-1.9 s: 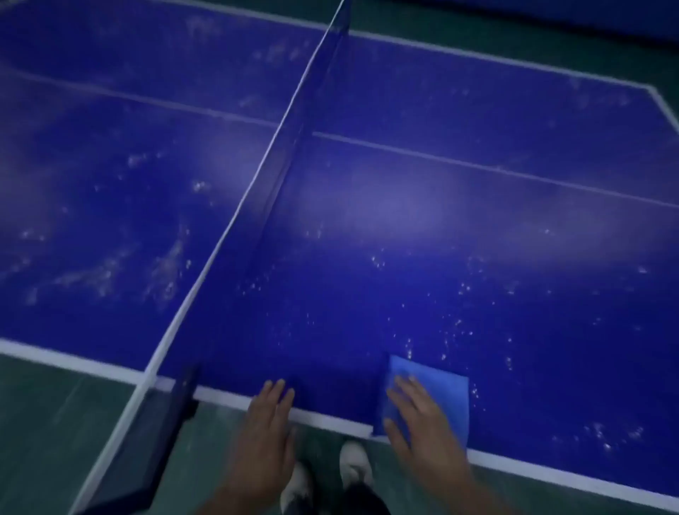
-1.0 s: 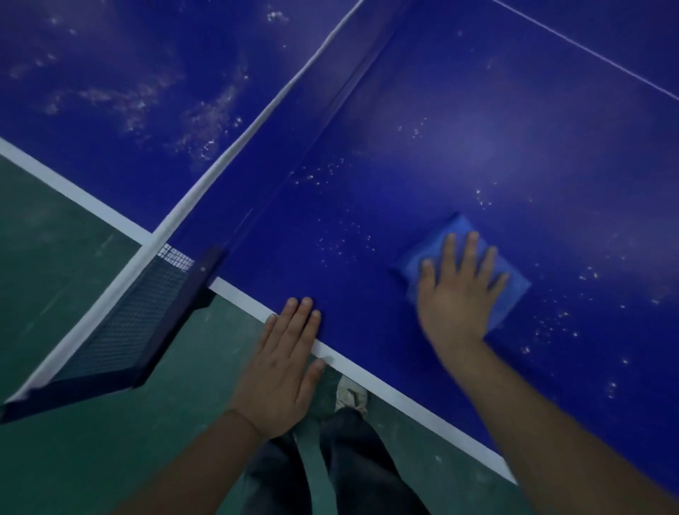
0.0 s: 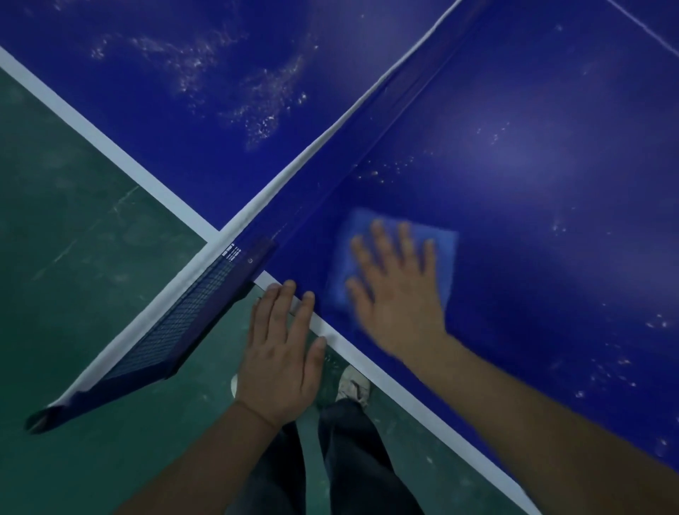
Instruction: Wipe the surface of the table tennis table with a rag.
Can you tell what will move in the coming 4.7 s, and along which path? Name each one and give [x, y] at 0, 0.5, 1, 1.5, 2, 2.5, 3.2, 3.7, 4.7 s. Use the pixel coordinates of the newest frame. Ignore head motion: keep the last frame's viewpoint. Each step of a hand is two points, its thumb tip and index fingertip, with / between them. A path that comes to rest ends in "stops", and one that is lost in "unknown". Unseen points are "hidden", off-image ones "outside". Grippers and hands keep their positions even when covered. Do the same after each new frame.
folded blue rag: [394, 270] [340, 270] [363, 246] [379, 294] [468, 268] [520, 228] [471, 193] [416, 142] [502, 201]
left hand: [317, 329]/[302, 293] [306, 328]/[284, 282] [326, 296]/[304, 252] [323, 289]/[306, 253] [398, 271]/[386, 229] [396, 274]/[385, 232] [388, 270]/[374, 225] [390, 272]/[380, 231] [385, 275]/[379, 234]
right hand: [354, 275]/[359, 237] [310, 293]/[295, 255] [333, 265]/[322, 226] [348, 311]/[342, 270] [433, 272]/[430, 236] [480, 223]/[486, 194] [429, 198]/[437, 159] [379, 154]/[377, 121] [466, 210]/[462, 181]

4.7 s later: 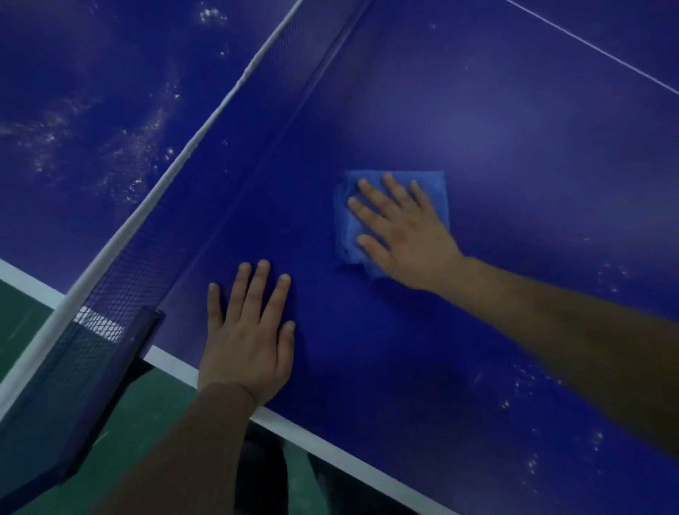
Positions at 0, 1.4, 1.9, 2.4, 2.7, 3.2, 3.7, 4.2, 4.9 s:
folded blue rag: [393, 222] [408, 149] [468, 83] [375, 79] [391, 48] [386, 56] [408, 8] [502, 17] [488, 49]
left hand: [287, 321]/[279, 277] [354, 141]/[345, 107] [350, 152]/[342, 122] [349, 149]/[338, 109] [348, 152]/[344, 122] [348, 155]/[344, 126] [346, 158]/[344, 125] [349, 150]/[345, 124] [347, 158]/[351, 120]
right hand: [364, 235]/[359, 202] [381, 155]/[375, 125] [438, 74]/[442, 55] [349, 85]/[339, 65] [361, 49]/[359, 25] [357, 66]/[354, 39] outside outside [457, 34]/[473, 19]

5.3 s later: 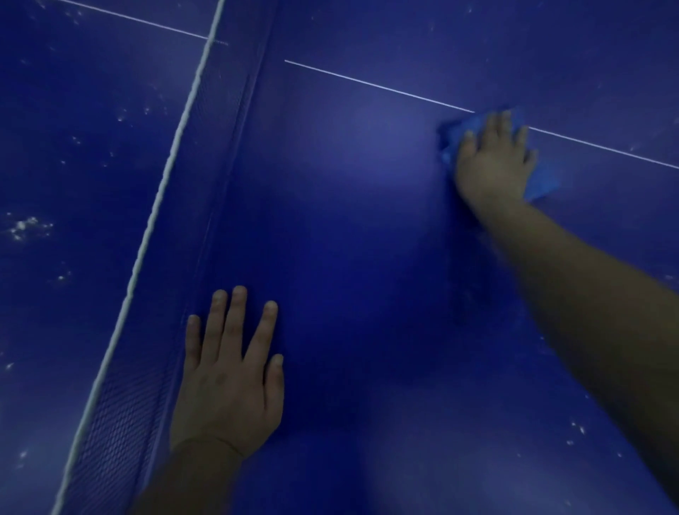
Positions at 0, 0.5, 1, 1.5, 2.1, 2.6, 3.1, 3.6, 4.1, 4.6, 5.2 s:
folded blue rag: [498, 159] [516, 172] [528, 181] [538, 186] [480, 244] [515, 273] [492, 381] [488, 482] outside outside outside
left hand: [272, 354]/[262, 301] [274, 353]/[262, 299] [273, 351]/[262, 299] [276, 351]/[268, 299] [289, 355]/[278, 304] [288, 356]/[280, 303] [297, 369]/[291, 314] [303, 375]/[297, 316] [306, 399]/[307, 330] [352, 500]/[346, 421] outside/[404, 472]
right hand: [469, 132]/[497, 115] [486, 158]/[504, 135] [496, 171]/[511, 141] [505, 172]/[521, 144] [445, 246]/[452, 207] [483, 253]/[507, 226] [464, 344]/[500, 319] [464, 439]/[503, 415] [491, 509]/[527, 485] outside outside

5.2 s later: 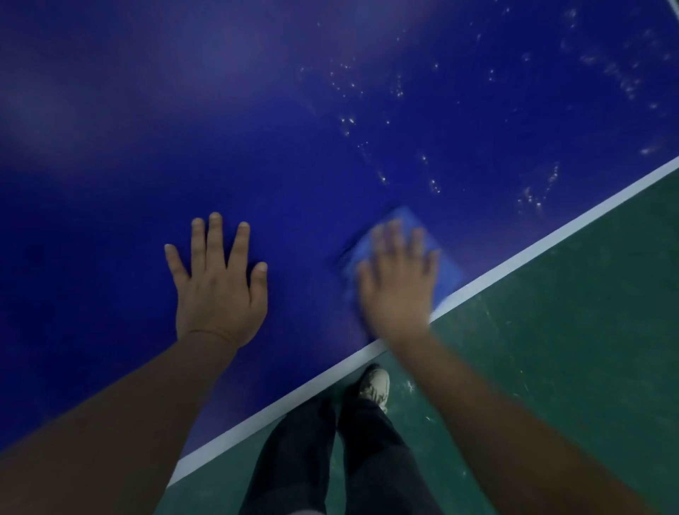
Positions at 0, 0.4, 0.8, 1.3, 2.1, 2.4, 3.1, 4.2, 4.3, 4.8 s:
folded blue rag: [401, 270] [477, 238] [473, 183] [507, 187] [347, 190] [418, 127] [348, 87] [313, 118] [339, 77] [245, 78]
left hand: [257, 262]/[235, 226] [255, 262]/[235, 225] [254, 263]/[234, 226] [254, 263]/[234, 227] [255, 265]/[237, 229] [256, 265]/[238, 230] [254, 268]/[234, 232] [235, 161]/[206, 142] [226, 125]/[190, 101] [221, 112]/[178, 95]
right hand: [368, 262]/[383, 230] [453, 208]/[478, 189] [441, 179]/[448, 148] [481, 165]/[499, 148] [322, 206]/[307, 175] [385, 112]/[400, 88] [314, 76]/[325, 48] [292, 139]/[274, 116] [314, 96]/[301, 74] [214, 95]/[191, 75]

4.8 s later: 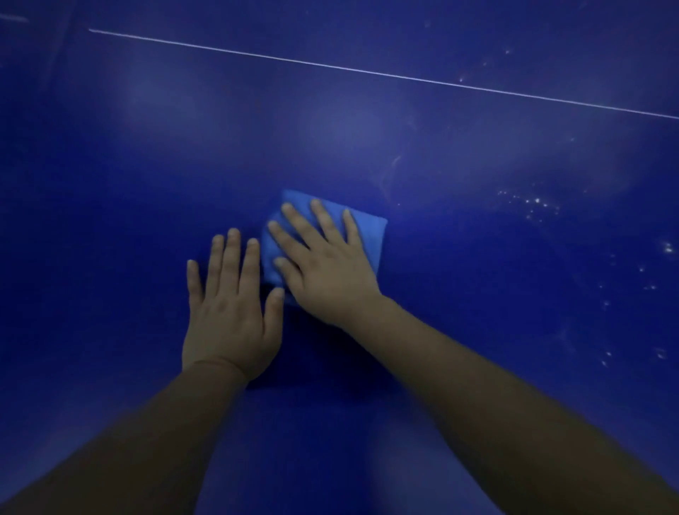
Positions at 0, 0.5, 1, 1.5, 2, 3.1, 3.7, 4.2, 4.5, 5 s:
folded blue rag: [323, 251] [376, 202] [422, 207] [384, 186] [441, 153] [495, 142] [457, 309] [488, 249] [486, 170] [525, 289]
left hand: [275, 285]/[248, 242] [275, 289]/[255, 249] [274, 292]/[253, 251] [274, 291]/[254, 251] [273, 294]/[254, 252] [273, 293]/[253, 252] [274, 291]/[252, 250] [275, 291]/[252, 249] [277, 292]/[257, 247] [281, 294]/[265, 249]
right hand: [279, 261]/[273, 225] [338, 202]/[343, 173] [388, 204]/[396, 177] [348, 188]/[358, 159] [411, 134]/[433, 114] [474, 120]/[493, 105] [440, 336]/[412, 308] [455, 252]/[456, 220] [460, 144]/[480, 124] [497, 255]/[527, 238]

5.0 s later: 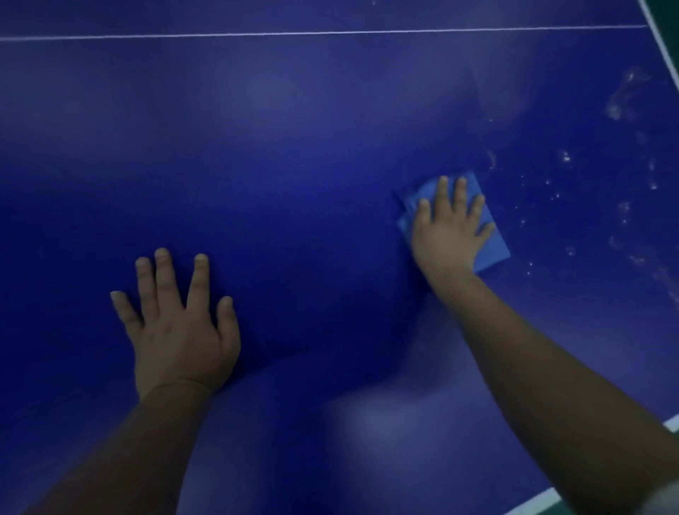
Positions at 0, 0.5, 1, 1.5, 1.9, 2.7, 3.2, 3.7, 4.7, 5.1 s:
folded blue rag: [453, 226] [519, 336] [561, 393] [614, 404] [546, 422] [515, 380] [569, 328] [573, 374] [549, 259] [602, 274]
left hand: [223, 298]/[194, 256] [235, 299]/[222, 258] [323, 345]/[316, 301] [413, 366]/[405, 318] [409, 363]/[402, 317] [409, 363]/[403, 316] [408, 363]/[401, 318] [407, 365]/[402, 318] [405, 365]/[398, 322] [404, 366]/[398, 322]
right hand: [423, 201]/[446, 177] [499, 306]/[523, 288] [541, 371]/[555, 346] [592, 382]/[606, 357] [513, 414]/[511, 374] [480, 369]/[487, 333] [545, 308]/[558, 283] [551, 354]/[568, 330] [525, 240]/[539, 215] [589, 243]/[611, 230]

